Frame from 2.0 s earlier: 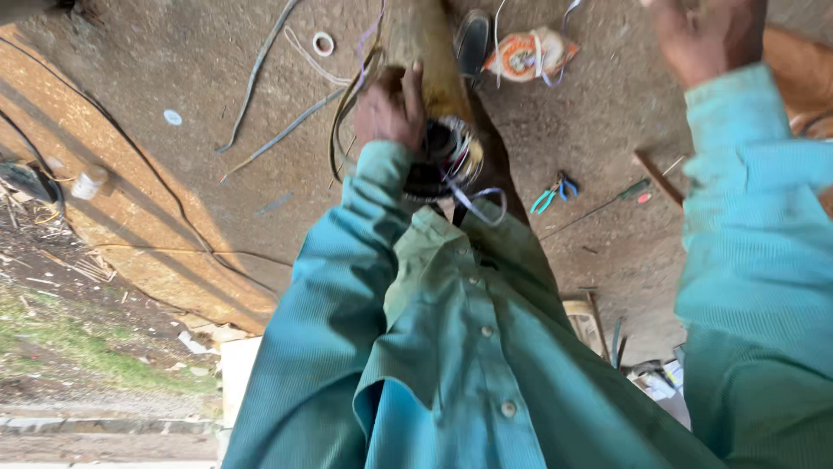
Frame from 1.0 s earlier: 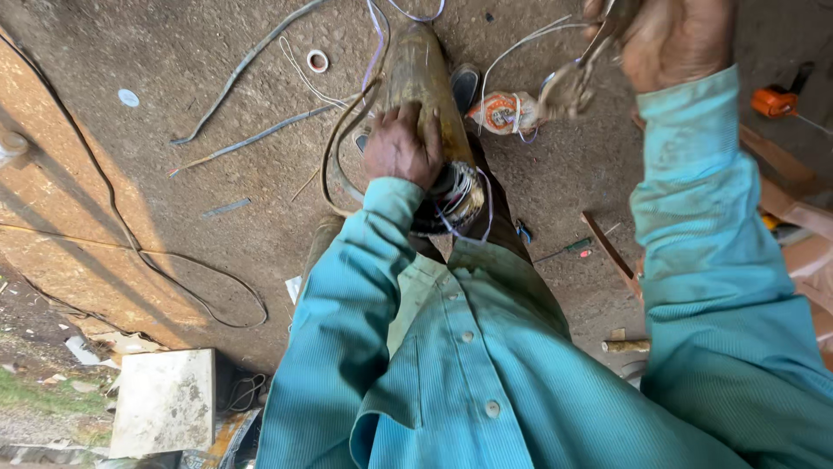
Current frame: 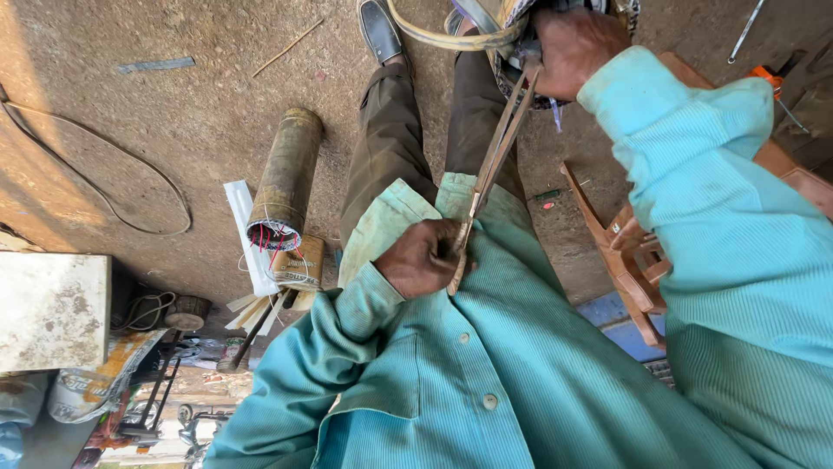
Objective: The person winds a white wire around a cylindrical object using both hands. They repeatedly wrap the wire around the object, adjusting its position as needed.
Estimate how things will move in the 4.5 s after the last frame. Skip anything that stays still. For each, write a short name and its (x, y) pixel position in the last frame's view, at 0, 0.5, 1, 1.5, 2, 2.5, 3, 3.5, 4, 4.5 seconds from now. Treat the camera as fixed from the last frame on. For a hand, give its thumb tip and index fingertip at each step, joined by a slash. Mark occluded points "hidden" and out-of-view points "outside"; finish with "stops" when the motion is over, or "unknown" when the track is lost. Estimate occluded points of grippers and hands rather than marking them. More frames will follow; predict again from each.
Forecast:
large metal scissors: (488, 176) (513, 145) (537, 96) (558, 98) (548, 168) (337, 111) (460, 114) (653, 61) outside outside
purple plastic ribbon piece: (557, 117) hidden hidden hidden (593, 147) (535, 174) (591, 136) (696, 115) (715, 76) (693, 11)
left hand: (471, 265)/(470, 249) (506, 220)/(524, 222) (513, 144)/(534, 163) (521, 143)/(531, 156) (474, 205)/(482, 192) (334, 90)/(348, 99) (434, 88)/(437, 100) (592, 30)/(572, 62) outside outside
right hand: (534, 61)/(552, 36) (567, 53)/(567, 51) (565, 51)/(568, 50) (563, 46)/(562, 46) (633, 142)/(623, 137) (572, 213)/(567, 209) (642, 166)/(634, 158) (740, 101)/(726, 84) (739, 99)/(724, 89) (729, 85)/(713, 73)

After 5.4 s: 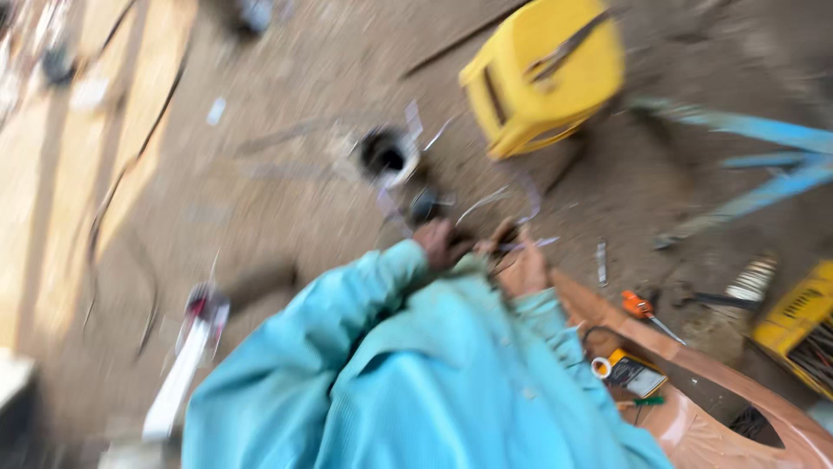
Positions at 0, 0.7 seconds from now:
purple plastic ribbon piece: (521, 245) (287, 219)
left hand: (472, 247)/(468, 241) (286, 259)/(288, 255)
right hand: (527, 228)/(509, 223) (508, 271)/(490, 272)

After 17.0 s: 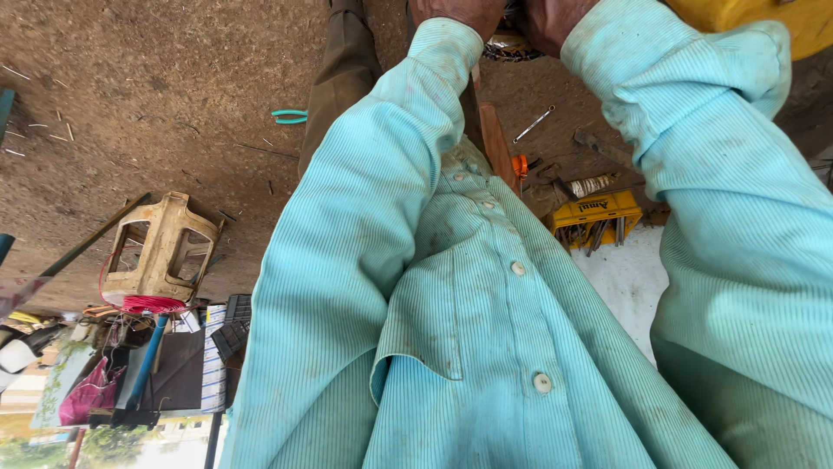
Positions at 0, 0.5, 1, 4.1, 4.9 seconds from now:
purple plastic ribbon piece: hidden hidden (575, 62) (630, 111) (646, 274)
folded white wire: hidden hidden hidden outside (578, 168)

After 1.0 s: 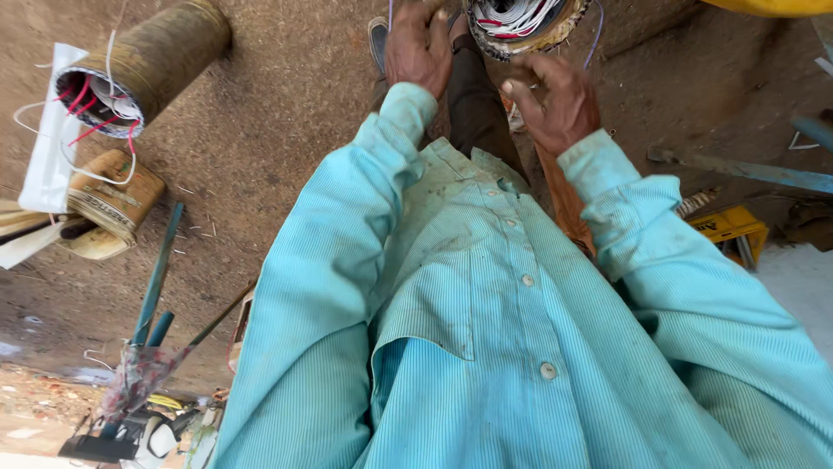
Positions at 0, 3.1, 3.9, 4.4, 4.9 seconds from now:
purple plastic ribbon piece: (596, 36) (662, 56) (713, 175) (723, 176) (646, 204)
folded white wire: hidden outside (601, 86) (585, 121) (533, 144)
left hand: (440, 28)/(444, 12) (299, 87)/(330, 67) (418, 181)/(441, 182) (511, 117)/(524, 93) (482, 172)/(481, 148)
right hand: (509, 86)/(517, 60) outside (740, 131)/(703, 115) (679, 126)/(635, 117) (686, 123)/(644, 93)

